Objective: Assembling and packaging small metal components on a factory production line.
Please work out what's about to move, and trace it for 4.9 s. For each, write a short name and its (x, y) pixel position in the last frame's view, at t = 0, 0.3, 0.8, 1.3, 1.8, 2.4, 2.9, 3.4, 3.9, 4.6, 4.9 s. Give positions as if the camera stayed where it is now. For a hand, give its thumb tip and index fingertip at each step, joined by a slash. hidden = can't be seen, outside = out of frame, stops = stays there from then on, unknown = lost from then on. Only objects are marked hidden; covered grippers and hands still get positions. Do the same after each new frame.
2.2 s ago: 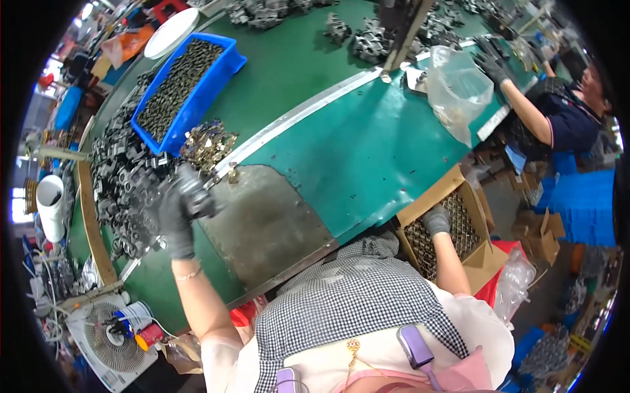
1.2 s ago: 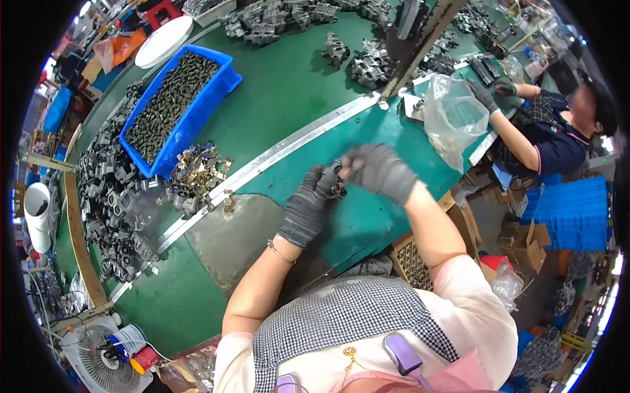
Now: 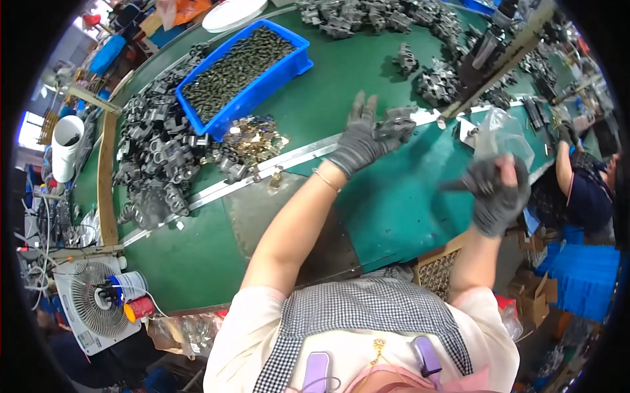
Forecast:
grey metal caliper casting: (396, 129) (429, 104) stops
grey metal caliper casting: hidden hidden (234, 153) (357, 168) (363, 176) (398, 176) (394, 177) (385, 180) (412, 134) stops
grey metal caliper casting: hidden hidden hidden hidden hidden hidden hidden hidden hidden (208, 173) (232, 206)
metal punch tool with wrapped handle: (465, 184) hidden hidden hidden hidden hidden (434, 153) (407, 160) (487, 236) hidden hidden
left hand: (386, 133)/(373, 103) (228, 144)/(211, 150) (221, 144)/(223, 151) (355, 176)/(352, 156) (357, 185)/(349, 164) (386, 192)/(387, 167) (384, 197)/(389, 184) (393, 191)/(389, 166) (210, 125)/(189, 115) (201, 167)/(199, 154) (219, 204)/(216, 189)
right hand: (511, 161)/(499, 170) (466, 269)/(467, 269) (447, 284)/(448, 281) (447, 285)/(449, 285) (444, 276)/(450, 274) (395, 184)/(404, 179) (430, 125)/(423, 131) (400, 150)/(398, 155) (513, 211)/(508, 216) (450, 290)/(452, 288) (449, 294)/(452, 290)

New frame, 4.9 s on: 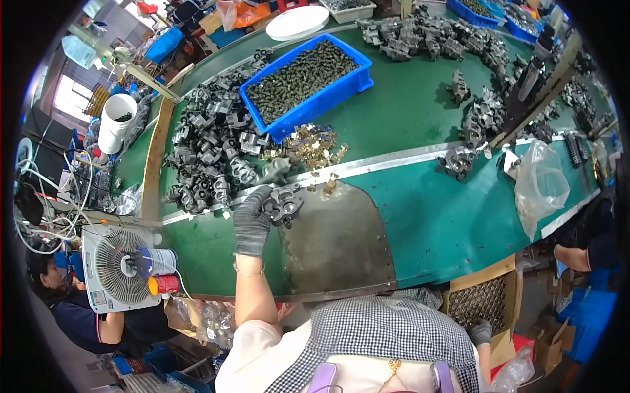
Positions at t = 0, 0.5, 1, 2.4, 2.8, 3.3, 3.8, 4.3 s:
grey metal caliper casting: (282, 205) (421, 210) (429, 211) (441, 164) (445, 156) stops
grey metal caliper casting: hidden hidden hidden hidden (265, 164) (393, 181) (420, 198) (442, 203)
left hand: (269, 202)/(269, 187) (412, 214)/(411, 189) (418, 227)/(421, 195) (436, 180)/(437, 149) (281, 167)/(275, 151) (383, 187)/(391, 184) (414, 219)/(409, 188) (431, 220)/(435, 189)
right hand: (472, 326)/(475, 322) (468, 330)/(471, 328) (438, 226)/(447, 222) (520, 168)/(506, 172) (491, 309)/(492, 311) (466, 302)/(473, 299) (465, 287)/(468, 284) (455, 225)/(461, 222)

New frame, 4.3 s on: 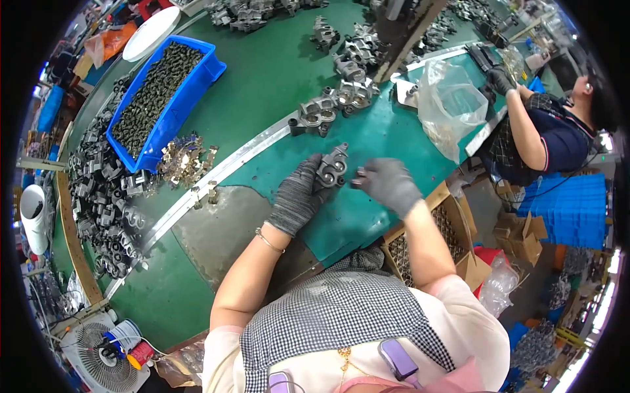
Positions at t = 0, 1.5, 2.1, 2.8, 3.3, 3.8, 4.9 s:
grey metal caliper casting: (333, 167) (333, 163) (347, 83) stops
grey metal caliper casting: hidden hidden hidden (139, 233) (188, 242) (228, 237) (329, 171)
left hand: (328, 188)/(319, 154) (335, 175)/(322, 142) (146, 148)/(128, 145) (135, 216)/(117, 230) (181, 239)/(168, 230) (219, 245)/(200, 223) (329, 196)/(330, 169)
right hand: (359, 182)/(366, 175) (356, 103)/(355, 116) (448, 220)/(452, 221) (438, 258)/(440, 258) (438, 253)/(438, 253) (440, 256)/(439, 258) (352, 129)/(356, 129)

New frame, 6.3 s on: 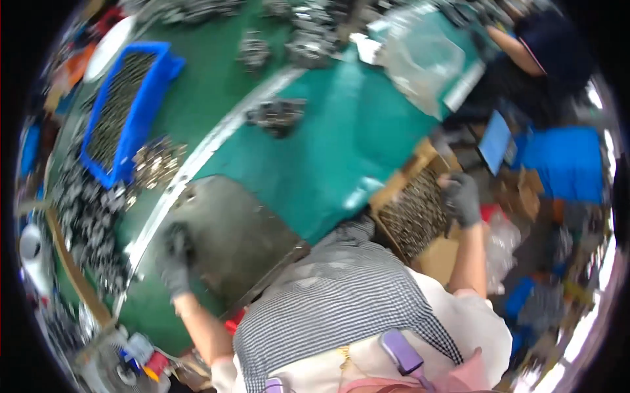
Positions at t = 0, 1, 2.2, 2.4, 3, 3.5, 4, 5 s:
grey metal caliper casting: (178, 241) (299, 166) (306, 148) (307, 154) (275, 91) stops
grey metal caliper casting: hidden hidden hidden hidden hidden hidden (113, 270) (154, 261)
grey metal caliper casting: hidden hidden hidden hidden hidden hidden (106, 285) (130, 287)
metal punch tool with wrapped handle: hidden hidden (316, 122) (307, 131) (322, 153) (332, 167) stops
left hand: (183, 232)/(177, 228) (303, 179)/(300, 149) (309, 170)/(306, 156) (309, 171)/(304, 152) (285, 95)/(273, 72) (116, 250)/(106, 251) (119, 263)/(110, 276) (158, 262)/(139, 261)
right hand: (443, 180)/(443, 180) (382, 165)/(381, 160) (339, 76)/(322, 82) (315, 88)/(309, 95) (303, 175)/(302, 169) (407, 329)/(364, 343) (367, 325)/(339, 330) (445, 372)/(438, 372)

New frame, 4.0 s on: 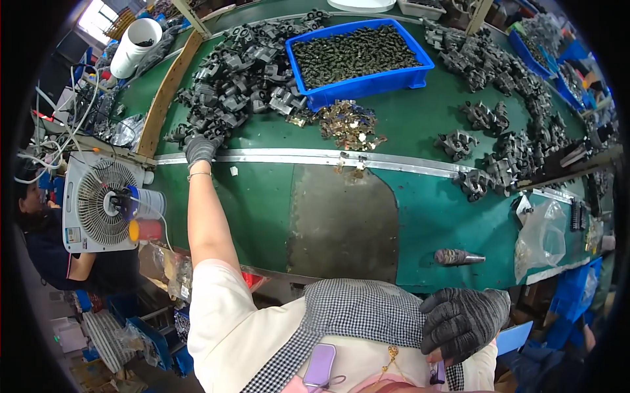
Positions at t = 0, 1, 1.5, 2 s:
grey metal caliper casting: (209, 136) (269, 177) (353, 205) (344, 204)
grey metal caliper casting: (191, 136) (233, 170) (232, 181) (232, 181)
left hand: (221, 138)/(199, 135) (272, 181)/(259, 162) (339, 228)/(344, 198) (338, 220)/(337, 187)
right hand: (449, 361)/(434, 354) outside outside/(493, 392) outside

